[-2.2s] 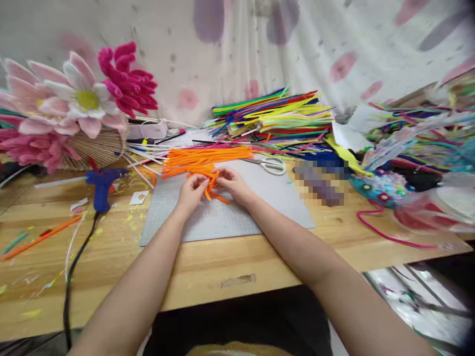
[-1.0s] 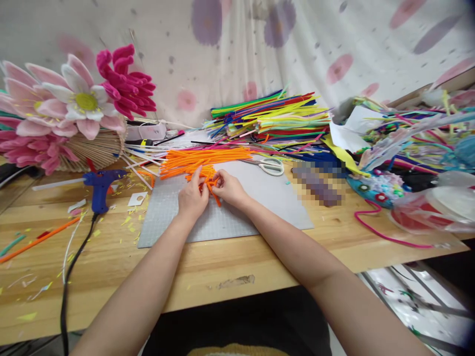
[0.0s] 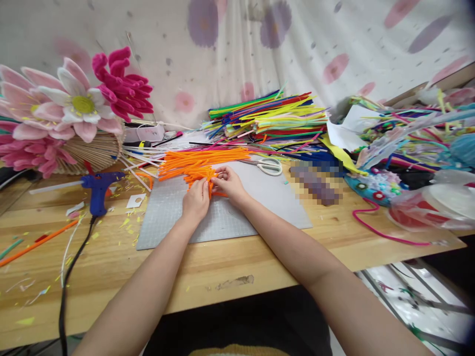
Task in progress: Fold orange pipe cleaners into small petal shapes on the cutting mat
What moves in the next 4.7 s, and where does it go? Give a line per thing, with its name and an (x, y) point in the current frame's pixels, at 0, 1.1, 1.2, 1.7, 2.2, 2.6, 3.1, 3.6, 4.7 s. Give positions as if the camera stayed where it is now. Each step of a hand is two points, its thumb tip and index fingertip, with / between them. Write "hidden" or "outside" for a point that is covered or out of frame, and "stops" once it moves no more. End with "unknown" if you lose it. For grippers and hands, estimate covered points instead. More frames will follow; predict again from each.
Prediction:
orange pipe cleaner petal bundle: (211, 182) (216, 181) (216, 181) (223, 182) (210, 183) (215, 185) (208, 185) (209, 187) (221, 180)
left hand: (206, 183)/(210, 180) (212, 186)/(216, 189) (213, 186)/(217, 189) (222, 189)/(225, 200) (214, 183)/(218, 187) (211, 179)/(211, 180) (208, 178)/(206, 183) (213, 180)/(211, 179) (219, 187)/(223, 192)
right hand: (211, 179)/(216, 173) (221, 165)/(219, 170) (224, 166)/(221, 169) (230, 164)/(230, 165) (223, 169)/(222, 170) (215, 182)/(216, 181) (208, 184)/(213, 185) (207, 185)/(213, 180) (223, 167)/(231, 172)

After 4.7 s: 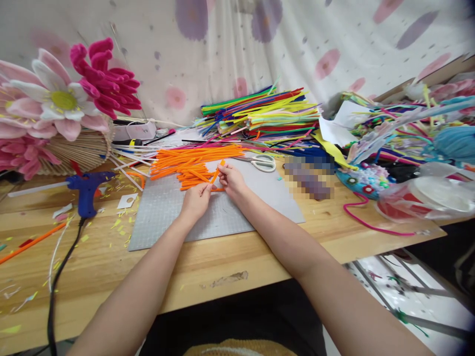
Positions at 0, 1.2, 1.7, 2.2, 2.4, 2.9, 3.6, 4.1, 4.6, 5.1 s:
orange pipe cleaner petal bundle: (215, 178) (215, 170) (216, 171) (211, 170) (215, 171) (211, 174) (186, 180) (186, 180) (185, 182) (195, 188)
left hand: (212, 185)/(217, 189) (214, 177)/(211, 183) (217, 182)/(213, 187) (212, 177)/(208, 180) (213, 179)/(211, 178) (208, 181)/(209, 184) (189, 175)/(188, 177) (189, 175)/(187, 175) (188, 176)/(188, 177) (201, 180)/(203, 181)
right hand: (216, 165)/(224, 170) (215, 156)/(217, 158) (217, 158)/(215, 156) (212, 157)/(213, 159) (214, 161)/(213, 162) (210, 164)/(210, 162) (207, 165)/(212, 168) (211, 176)/(208, 175) (215, 191)/(213, 190) (216, 182)/(218, 183)

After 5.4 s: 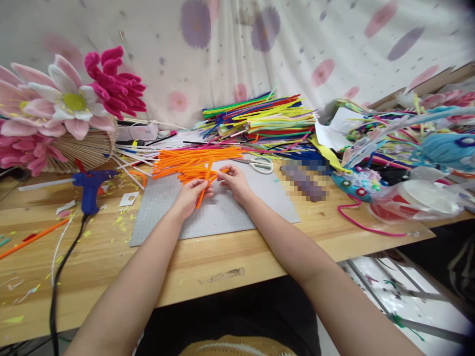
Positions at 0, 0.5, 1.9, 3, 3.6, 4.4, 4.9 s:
orange pipe cleaner petal bundle: (204, 187) (215, 183) (215, 183) (216, 182) (213, 187) (216, 181) (225, 177)
short orange pipe cleaner piece: (217, 175) (225, 171) (232, 169) hidden hidden hidden hidden
left hand: (210, 182)/(209, 183) (220, 183)/(219, 187) (219, 186)/(217, 190) (219, 185)/(217, 190) (217, 178)/(217, 187) (214, 181)/(212, 184) (213, 182)/(211, 184)
right hand: (217, 173)/(222, 171) (222, 168)/(228, 165) (238, 163)/(244, 162) (229, 165)/(232, 163) (216, 178)/(219, 171) (224, 163)/(228, 168) (242, 152)/(246, 158)

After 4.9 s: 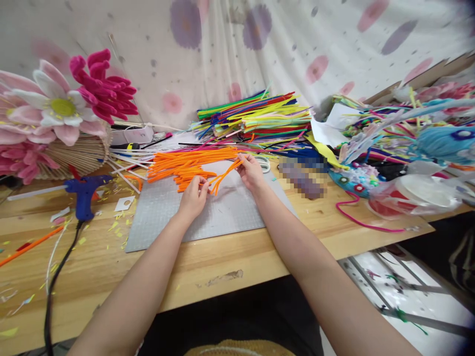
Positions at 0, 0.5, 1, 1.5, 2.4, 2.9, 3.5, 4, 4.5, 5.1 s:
orange pipe cleaner petal bundle: (221, 178) (218, 188) (208, 184) (203, 180) (205, 179) (205, 178) (208, 182) (206, 181) (210, 185) (209, 179)
left hand: (209, 184)/(207, 186) (214, 183)/(211, 184) (211, 180)/(209, 176) (199, 177)/(197, 177) (202, 177)/(202, 177) (208, 182)/(202, 173) (212, 186)/(209, 185) (206, 179)/(204, 179) (212, 181)/(209, 183) (208, 178)/(211, 183)
right hand: (237, 153)/(241, 159) (220, 163)/(225, 167) (213, 168)/(220, 165) (202, 177)/(205, 184) (206, 182)/(203, 187) (208, 179)/(209, 184) (213, 178)/(212, 185) (208, 184)/(208, 189) (207, 176)/(207, 178) (208, 168)/(215, 176)

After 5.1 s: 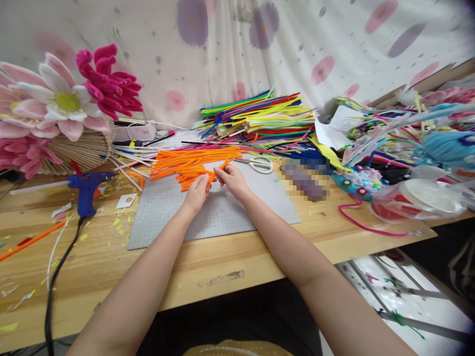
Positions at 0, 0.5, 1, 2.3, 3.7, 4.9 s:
right hand: (211, 167)/(218, 176) (217, 163)/(222, 173) (219, 164)/(223, 172) (213, 160)/(216, 166) (217, 158)/(218, 163) (219, 158)/(221, 163)

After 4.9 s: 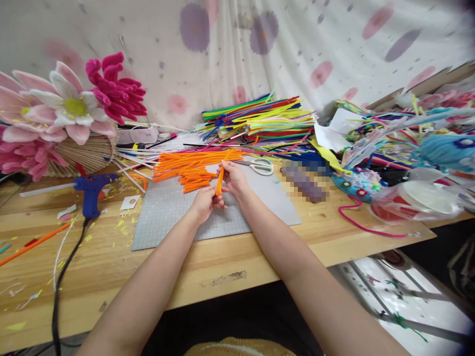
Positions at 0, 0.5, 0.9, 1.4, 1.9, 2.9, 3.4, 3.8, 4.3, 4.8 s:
orange pipe cleaner petal bundle: (220, 181) (219, 181) (213, 177) (211, 181) (204, 183) (206, 183) (210, 186) (206, 186) (202, 184) (203, 182)
left hand: (221, 189)/(225, 189) (220, 187)/(223, 188) (215, 183)/(217, 185) (211, 178)/(215, 181) (207, 175)/(204, 179) (209, 176)/(207, 177) (211, 183)/(210, 178) (207, 183)/(210, 177) (203, 176)/(202, 170) (202, 173)/(200, 173)

